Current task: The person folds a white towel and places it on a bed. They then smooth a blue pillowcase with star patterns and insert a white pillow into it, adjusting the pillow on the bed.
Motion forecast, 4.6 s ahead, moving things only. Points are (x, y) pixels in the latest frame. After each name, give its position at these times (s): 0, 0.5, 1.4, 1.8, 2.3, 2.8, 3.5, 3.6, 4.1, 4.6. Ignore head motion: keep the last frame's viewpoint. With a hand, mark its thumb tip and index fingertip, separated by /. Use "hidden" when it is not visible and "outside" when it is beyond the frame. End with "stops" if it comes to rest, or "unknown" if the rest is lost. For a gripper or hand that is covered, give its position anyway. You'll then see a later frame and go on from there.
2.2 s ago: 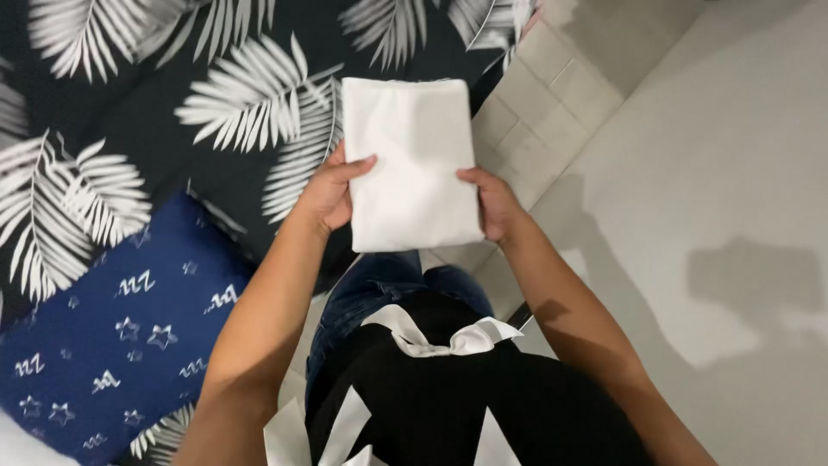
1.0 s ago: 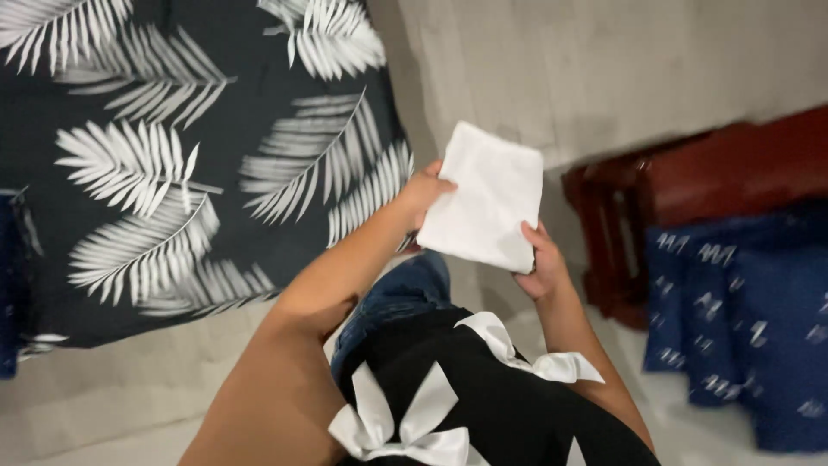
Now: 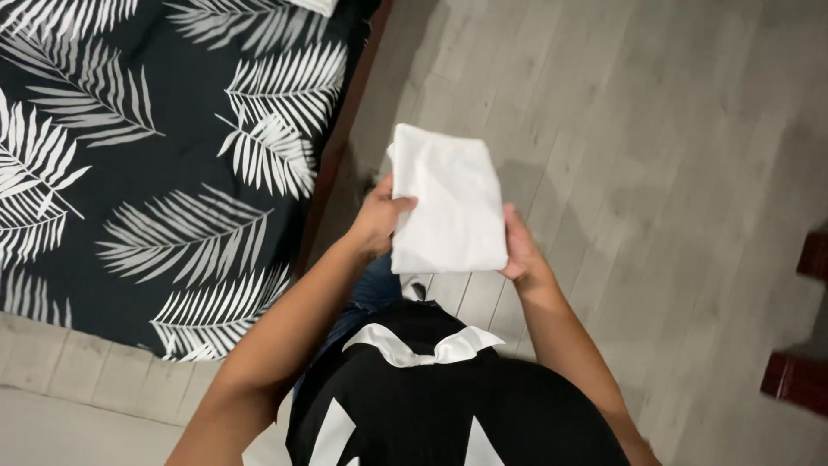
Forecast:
small folded white towel: (446, 201) outside outside outside outside outside outside outside hidden hidden
left hand: (414, 202)/(418, 175) outside outside outside outside outside (426, 170)/(388, 190) (407, 199)/(370, 224) (300, 369)/(256, 404) outside
right hand: (505, 205)/(467, 202) outside outside outside outside outside (413, 149)/(369, 159) (400, 177)/(354, 192) (265, 346)/(206, 376) outside

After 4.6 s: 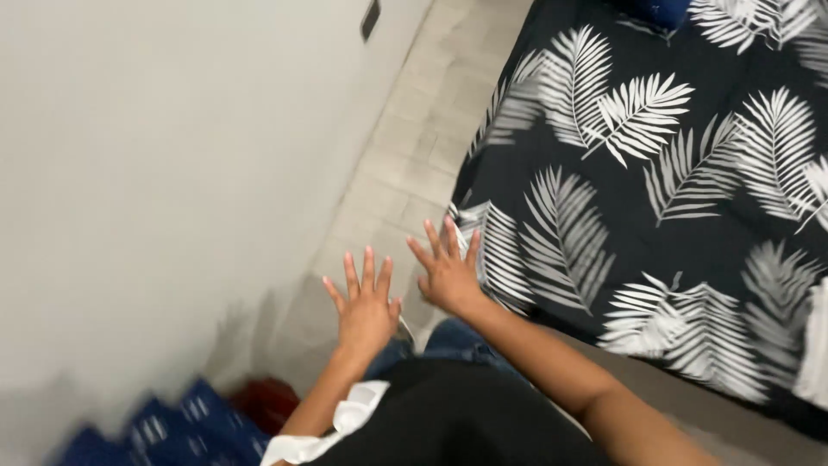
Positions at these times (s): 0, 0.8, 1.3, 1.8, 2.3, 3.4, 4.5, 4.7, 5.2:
blue star-patterned pillow: (660, 9) (660, 9) (660, 9) (660, 9) (660, 9) (660, 9) outside (628, 9) outside
left hand: (400, 304)/(387, 261) (423, 15)/outside outside outside outside outside outside outside outside
right hand: (419, 285)/(410, 242) (450, 20)/outside outside outside outside outside (607, 17)/(594, 48) (603, 13)/(591, 40) (611, 12)/(604, 27)

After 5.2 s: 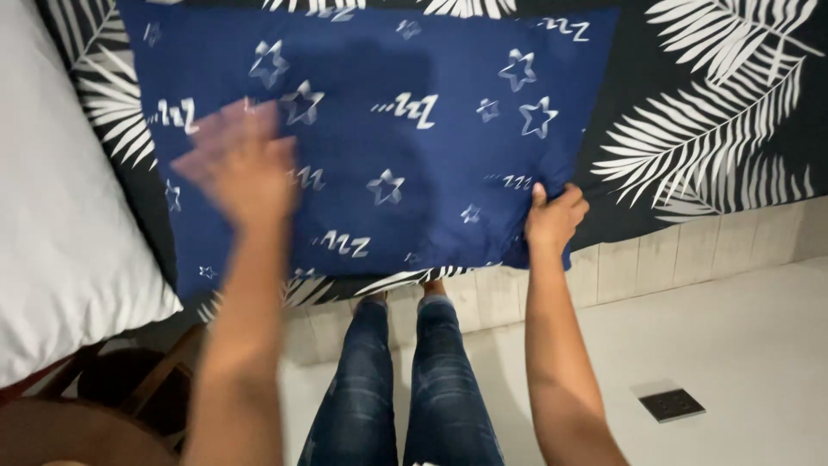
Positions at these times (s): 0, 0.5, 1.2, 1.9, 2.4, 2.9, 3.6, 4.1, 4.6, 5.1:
blue star-patterned pillow: (369, 145) (365, 160) (365, 160) (365, 160) (365, 160) (365, 160) (365, 160) (365, 160) (365, 160) (389, 96)
left hand: (282, 141)/(253, 107) (240, 161)/(214, 131) (251, 91)/(246, 72) (336, 183)/(315, 144) (265, 201)/(230, 170) (508, 215)/(507, 179) (266, 158)/(246, 125) (504, 159)/(478, 128) (245, 107)/(206, 85) (132, 126)/(102, 91)
right hand: (538, 185)/(572, 180) (455, 92)/(487, 60) (523, 115)/(559, 81) (528, 112)/(566, 81) (381, 216)/(399, 175) (491, 202)/(546, 165) (362, 142)/(376, 101) (513, 121)/(540, 87) (523, 122)/(564, 87) (678, 85)/(660, 77)

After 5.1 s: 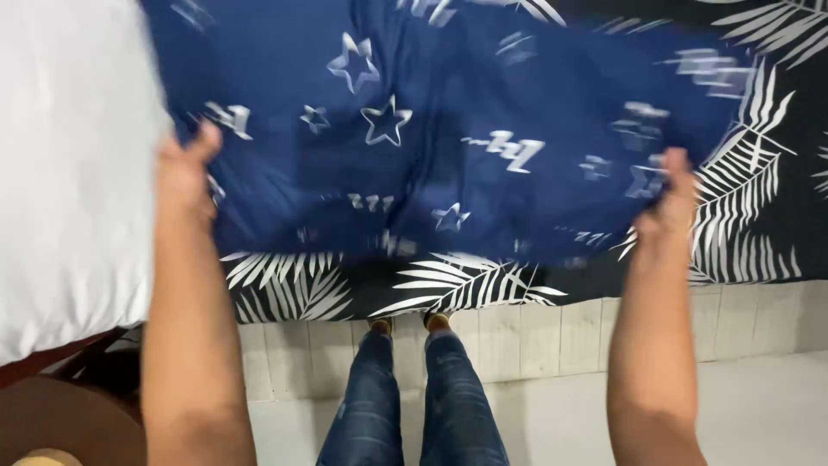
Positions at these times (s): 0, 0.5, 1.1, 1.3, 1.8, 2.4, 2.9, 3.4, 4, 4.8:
blue star-patterned pillow: (433, 129) (414, 179) (407, 188) (427, 186) stops
left hand: (223, 129)/(205, 101) (227, 195)/(228, 182) (460, 172)/(463, 136) (316, 161)/(300, 130) (339, 154)/(313, 128) (383, 126)/(371, 97) (519, 163)/(523, 121) (312, 102)/(292, 97) (340, 186)/(312, 158) (329, 173)/(300, 144)
right hand: (668, 153)/(654, 147) (582, 248)/(584, 233) (578, 253)/(592, 255) (554, 245)/(584, 225) (514, 167)/(545, 142) (522, 172)/(554, 149) (523, 173)/(556, 152) (528, 167)/(561, 148) (535, 167)/(556, 143) (561, 243)/(611, 226)

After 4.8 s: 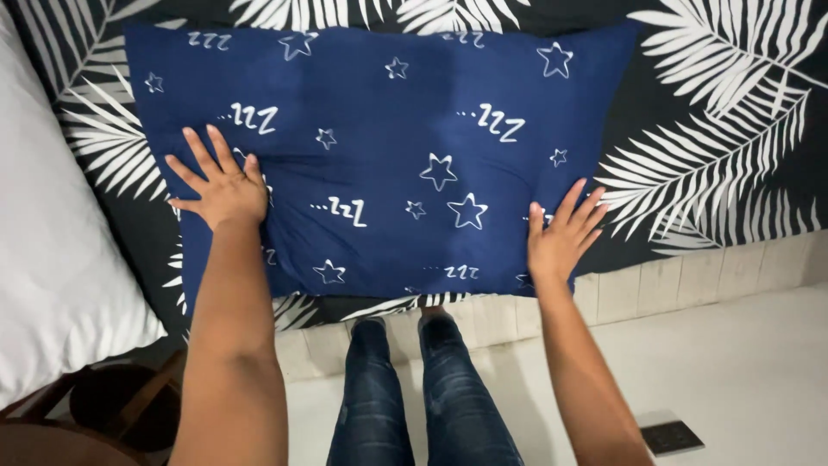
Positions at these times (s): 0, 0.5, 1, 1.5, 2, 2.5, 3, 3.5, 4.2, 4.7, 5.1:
blue star-patterned pillow: (382, 162) (382, 162) (382, 162) (382, 162) (382, 162) (382, 162) (382, 162) (382, 162) (368, 160) (365, 162) (426, 220)
left hand: (252, 156)/(210, 125) (394, 230)/(380, 182) (398, 172)/(391, 137) (565, 131)/(585, 88) (305, 182)/(262, 145) (282, 167)/(246, 130) (293, 165)/(259, 129) (422, 217)/(376, 178) (220, 191)/(147, 175) (381, 81)/(349, 26) (376, 102)/(354, 67)
right hand: (528, 207)/(583, 183) (495, 209)/(583, 182) (478, 205)/(571, 191) (502, 191)/(587, 184) (503, 200)/(596, 185) (298, 202)/(286, 156) (510, 183)/(554, 159) (534, 185)/(577, 169) (538, 184)/(599, 181) (398, 260)/(385, 256) (456, 303)/(475, 295)

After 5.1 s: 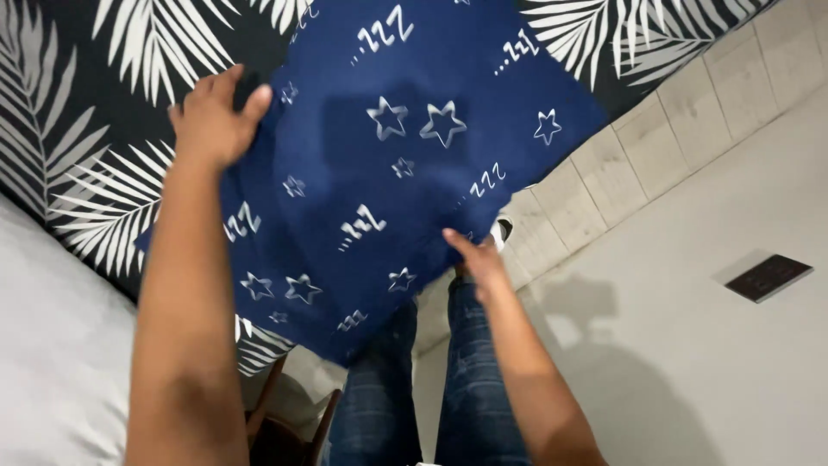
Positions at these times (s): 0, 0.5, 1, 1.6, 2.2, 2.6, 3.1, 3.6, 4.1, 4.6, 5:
blue star-patterned pillow: (382, 175) (360, 180) (361, 177) (432, 97) outside outside stops
large white pillow: (65, 356) (65, 356) (65, 356) (65, 356) (65, 356) (65, 356) (65, 356) (65, 356) outside (198, 115) (281, 207)
left hand: (272, 96)/(250, 79) (318, 195)/(285, 166) (251, 279)/(210, 292) (255, 167)/(227, 162) outside (600, 49)/(622, 9) (313, 209)/(284, 201) outside (75, 396)/(61, 385) (170, 382)/(141, 343) outside
right hand: (448, 234)/(470, 222) (403, 136)/(436, 88) (450, 97)/(472, 84) (663, 115)/(665, 127) outside (637, 24)/outside (353, 239)/(308, 198) (226, 461)/(161, 444) (218, 259)/(219, 202) outside (449, 151)/(448, 19)

